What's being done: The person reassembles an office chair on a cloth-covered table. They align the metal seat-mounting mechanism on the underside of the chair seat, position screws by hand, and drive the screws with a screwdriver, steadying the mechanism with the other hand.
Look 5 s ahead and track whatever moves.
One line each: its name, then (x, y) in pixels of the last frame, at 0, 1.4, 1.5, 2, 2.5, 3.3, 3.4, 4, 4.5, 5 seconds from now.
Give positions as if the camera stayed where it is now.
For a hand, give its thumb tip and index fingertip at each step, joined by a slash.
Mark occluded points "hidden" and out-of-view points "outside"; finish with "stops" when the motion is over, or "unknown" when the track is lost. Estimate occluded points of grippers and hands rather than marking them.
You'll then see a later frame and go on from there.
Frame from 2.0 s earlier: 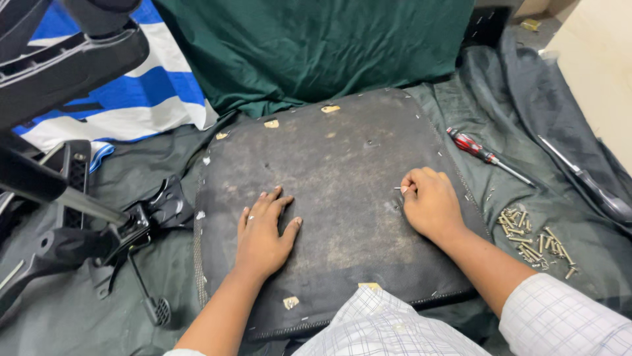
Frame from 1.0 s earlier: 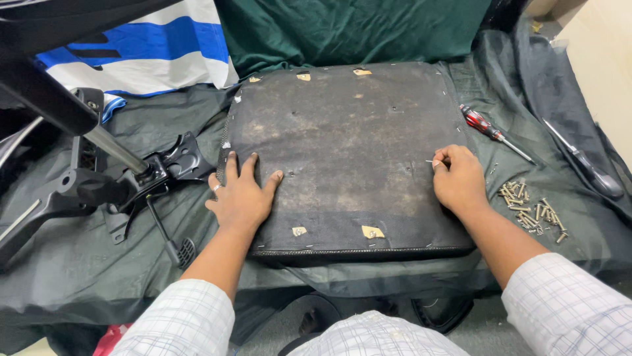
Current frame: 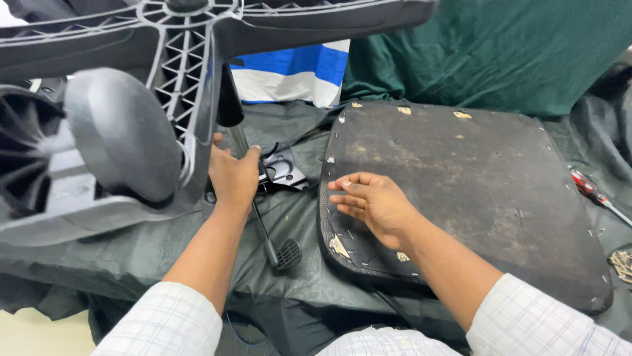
chair base with gas lift and mounting mechanism: (255, 173) (306, 161) (330, 164) (404, 183) (404, 178) (408, 170) (407, 167) (416, 165) (426, 169) (428, 169)
left hand: (256, 148)/(224, 139) (321, 52)/(313, 76) (355, 64)/(344, 87) (472, 104)/(451, 116) (471, 109)/(450, 119) (426, 166)/(419, 149) (404, 178)/(399, 165) (370, 206)/(373, 191) (369, 211)/(378, 197) (373, 207)/(378, 196)
right hand: (345, 182)/(336, 184) (371, 186)/(369, 173) (393, 193)/(401, 169) (464, 222)/(480, 205) (467, 217)/(478, 199) (468, 228)/(471, 205) (468, 227)/(471, 204) (467, 223)/(466, 209) (470, 218)/(475, 214) (479, 227)/(491, 206)

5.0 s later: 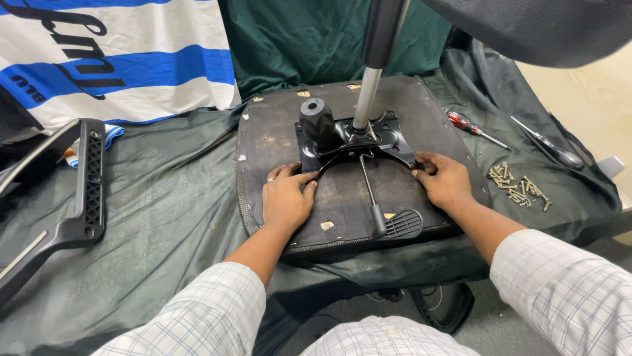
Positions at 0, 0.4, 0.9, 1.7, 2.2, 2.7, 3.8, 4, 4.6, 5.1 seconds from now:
left hand: (313, 185)/(315, 173) (311, 184)/(306, 173) (310, 180)/(305, 172) (309, 181)/(308, 171) (312, 186)/(312, 177) (313, 187)/(313, 177) (303, 182)/(301, 176) (303, 182)/(302, 176) (306, 183)/(304, 181) (306, 187)/(308, 187)
right hand: (415, 174)/(421, 153) (415, 171)/(426, 141) (413, 167)/(418, 147) (416, 165)/(417, 145) (426, 160)/(416, 143) (410, 162)/(412, 147) (404, 165)/(401, 155) (407, 165)/(403, 156) (411, 166)/(409, 156) (413, 167)/(411, 157)

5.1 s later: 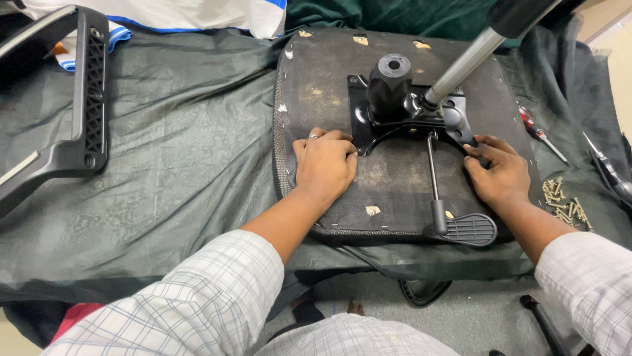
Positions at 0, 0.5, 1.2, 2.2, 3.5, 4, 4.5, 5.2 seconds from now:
chair base with gas lift and mounting mechanism: (425, 107) (431, 107) stops
metal screw: hidden hidden hidden hidden hidden hidden (535, 185) (513, 153)
left hand: (354, 156)/(354, 155) (357, 149)/(358, 141) (464, 176)/(453, 159) (462, 186)/(450, 154) (558, 205)/(559, 193) (546, 213)/(549, 211) (562, 199)/(566, 195) (470, 163)/(458, 149)
right hand: (469, 159)/(469, 148) (486, 165)/(482, 144) (479, 168)/(474, 151) (481, 175)/(475, 157) (552, 195)/(549, 188) (542, 200)/(539, 190) (540, 186)/(537, 182) (512, 155)/(514, 151)

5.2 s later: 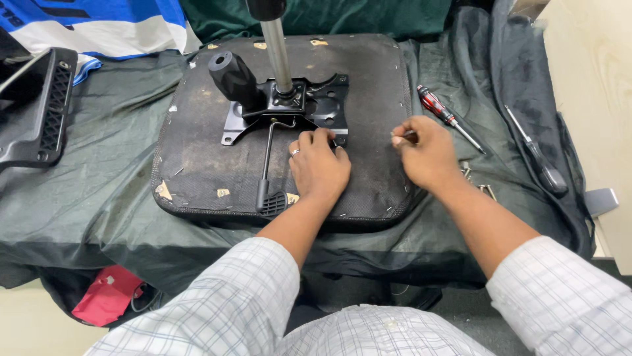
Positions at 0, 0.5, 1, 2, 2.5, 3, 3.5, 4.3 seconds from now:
red and black screwdriver: (447, 118) (447, 118) (447, 118) (426, 78) (375, 73) (362, 78) (341, 81) (335, 88)
metal screw: (399, 137) (346, 139) (344, 136) stops
right hand: (398, 140)/(401, 136) (353, 132)/(351, 135) (345, 133)/(347, 137) (419, 93)/(435, 57) (367, 76)/(402, 7) (355, 85)/(376, 16) (335, 92)/(338, 35) (333, 60)/(335, 43)

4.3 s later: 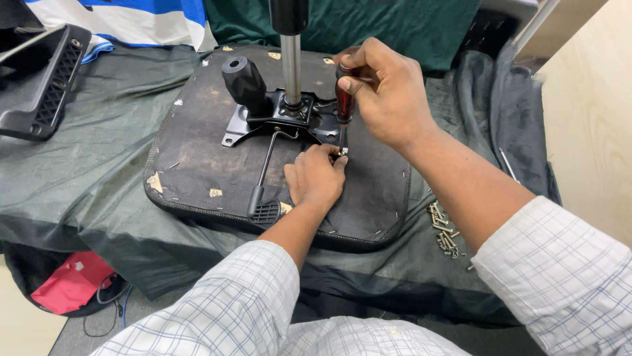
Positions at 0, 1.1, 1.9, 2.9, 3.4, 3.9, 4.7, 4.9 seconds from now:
red and black screwdriver: (345, 107) (346, 103) (358, 99) (377, 93) (383, 176) (371, 188) (371, 185) (381, 138)
right hand: (344, 81)/(348, 66) (337, 78)/(354, 58) (339, 62)/(355, 56) (377, 47)/(377, 41) (395, 123)/(390, 124) (358, 154)/(367, 141) (356, 156)/(371, 138) (379, 108)/(389, 79)

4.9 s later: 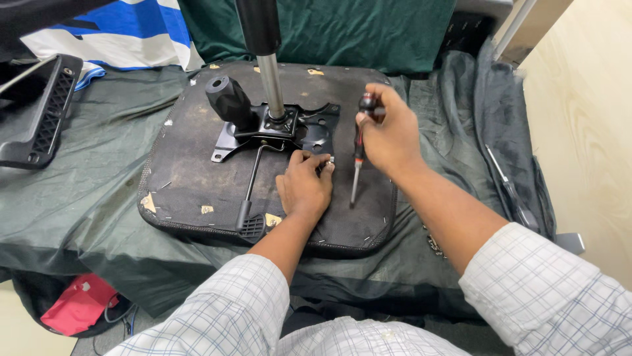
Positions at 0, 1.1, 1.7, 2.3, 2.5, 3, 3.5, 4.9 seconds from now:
red and black screwdriver: (359, 148) (337, 116) (330, 115) (316, 108) (322, 112) (320, 117) (322, 114) (317, 111)
right hand: (360, 117)/(368, 88) (330, 94)/(356, 73) (327, 91)/(345, 64) (309, 84)/(319, 67) (326, 76)/(329, 62) (317, 84)/(327, 69) (324, 86)/(334, 73) (334, 85)/(322, 64)

